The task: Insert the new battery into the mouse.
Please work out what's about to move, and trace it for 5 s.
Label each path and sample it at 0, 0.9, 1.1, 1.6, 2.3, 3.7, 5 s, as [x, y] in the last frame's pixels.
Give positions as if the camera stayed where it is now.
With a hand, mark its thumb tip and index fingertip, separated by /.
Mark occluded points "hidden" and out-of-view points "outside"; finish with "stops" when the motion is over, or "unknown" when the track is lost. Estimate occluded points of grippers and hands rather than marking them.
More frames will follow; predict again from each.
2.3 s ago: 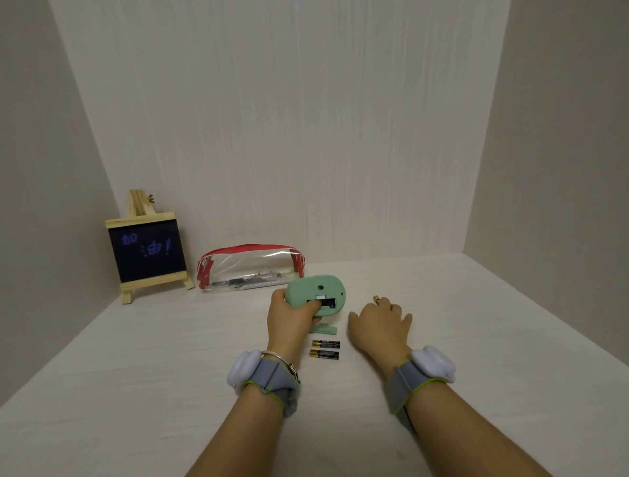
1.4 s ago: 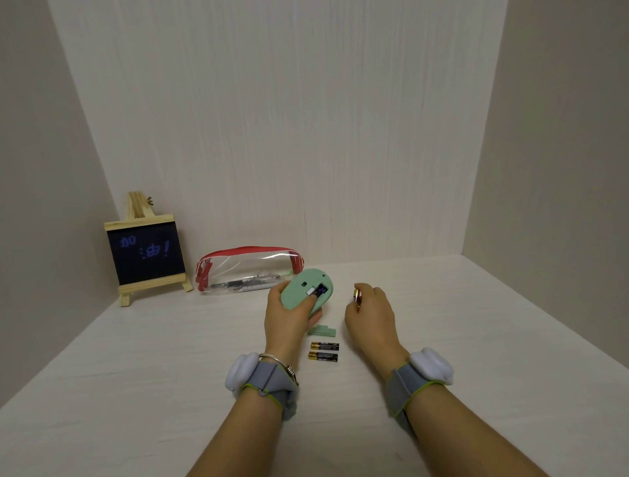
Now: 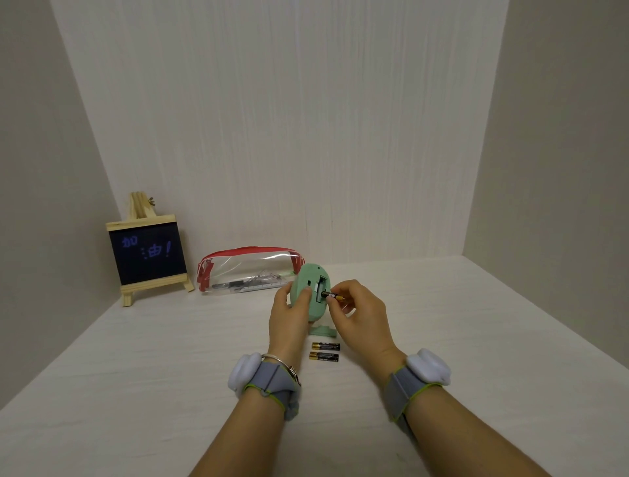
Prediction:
single black and gold battery: [333, 295] [336, 290] [336, 291] [336, 294] [335, 299] [322, 289] [322, 294]
right hand: [330, 296]/[331, 293] [334, 292]/[336, 290] [332, 291]/[335, 290] [333, 296]/[331, 290] [328, 301]/[324, 287] [324, 300]/[329, 277] [317, 306]/[326, 271]

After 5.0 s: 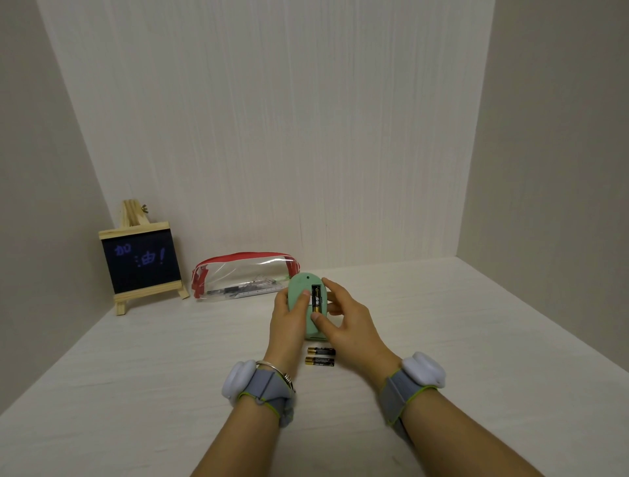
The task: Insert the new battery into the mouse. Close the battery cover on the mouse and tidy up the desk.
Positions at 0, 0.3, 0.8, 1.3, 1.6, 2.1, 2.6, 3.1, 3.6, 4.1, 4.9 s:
mint green battery cover: [317, 338] [317, 338] [317, 338] [317, 338] [317, 338] [317, 338] [320, 333] [329, 331] [336, 308] [333, 292] [329, 292]
single black and gold battery: [316, 299] [317, 299] [319, 299] [326, 302] [329, 303] [306, 295] [310, 296] [312, 298] stops
left hand: [307, 289]/[303, 284] [307, 290]/[303, 285] [309, 289]/[305, 282] [316, 291]/[314, 281] [320, 292]/[318, 282] [297, 285]/[289, 278] [300, 286]/[291, 279] [303, 287]/[293, 281] [302, 289]/[296, 284] stops
right hand: [312, 311]/[321, 275] [313, 311]/[319, 278] [315, 309]/[322, 281] [324, 301]/[331, 283] [327, 296]/[329, 283] [325, 315]/[327, 305] [326, 326]/[327, 319] [325, 328]/[327, 324] [330, 304]/[328, 303] [326, 298]/[323, 293] [335, 297]/[329, 291]

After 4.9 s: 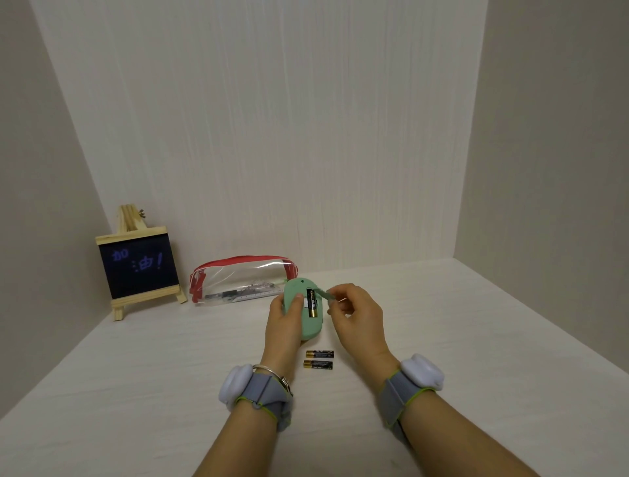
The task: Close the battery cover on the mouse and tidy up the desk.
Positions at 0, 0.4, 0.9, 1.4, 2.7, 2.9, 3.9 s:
left hand: [302, 293]/[297, 291] [301, 292]/[299, 291] [301, 292]/[298, 291] [302, 293]/[298, 291] [303, 293]/[300, 291] [304, 293]/[301, 291] [319, 300]/[306, 291]
right hand: [333, 300]/[326, 294] [332, 299]/[329, 292] [333, 300]/[330, 292] [327, 301]/[325, 292] stops

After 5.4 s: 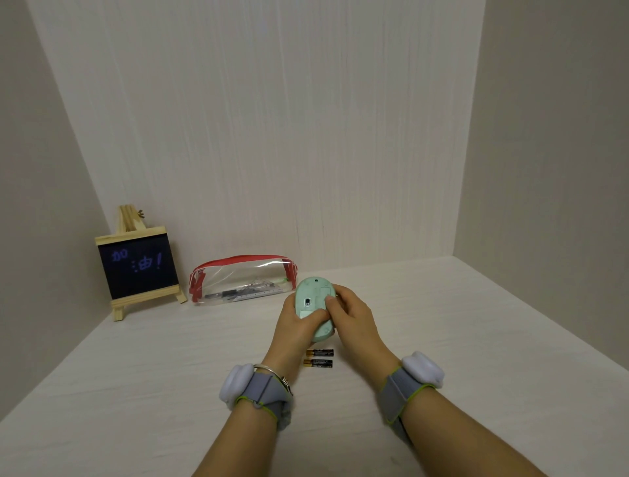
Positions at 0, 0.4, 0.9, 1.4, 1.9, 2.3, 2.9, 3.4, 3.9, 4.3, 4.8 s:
mint green wireless mouse: [316, 307] [317, 300] [310, 304] [288, 306] [299, 311] [317, 322] [326, 323] [335, 319] [345, 310] stops
pair of black and gold batteries: [319, 358] [319, 358] [319, 358] [315, 354] [333, 332] [355, 317] [356, 316] [365, 311] [368, 307] stops
left hand: [330, 309]/[316, 288] [330, 310]/[316, 278] [297, 283]/[311, 295] [287, 299]/[270, 291] [304, 304]/[287, 294] [327, 311]/[304, 303] [345, 334]/[323, 316] [351, 327]/[336, 321] [363, 318]/[346, 312] [361, 315]/[347, 309] [361, 318]/[327, 304]
right hand: [329, 297]/[321, 284] [323, 299]/[326, 278] [321, 315]/[310, 287] [307, 358]/[309, 330] [330, 333]/[340, 328] [359, 313]/[367, 315] [362, 320]/[370, 316] [373, 315]/[377, 315] [377, 311]/[380, 313] [377, 310]/[376, 316] [374, 300]/[380, 299]

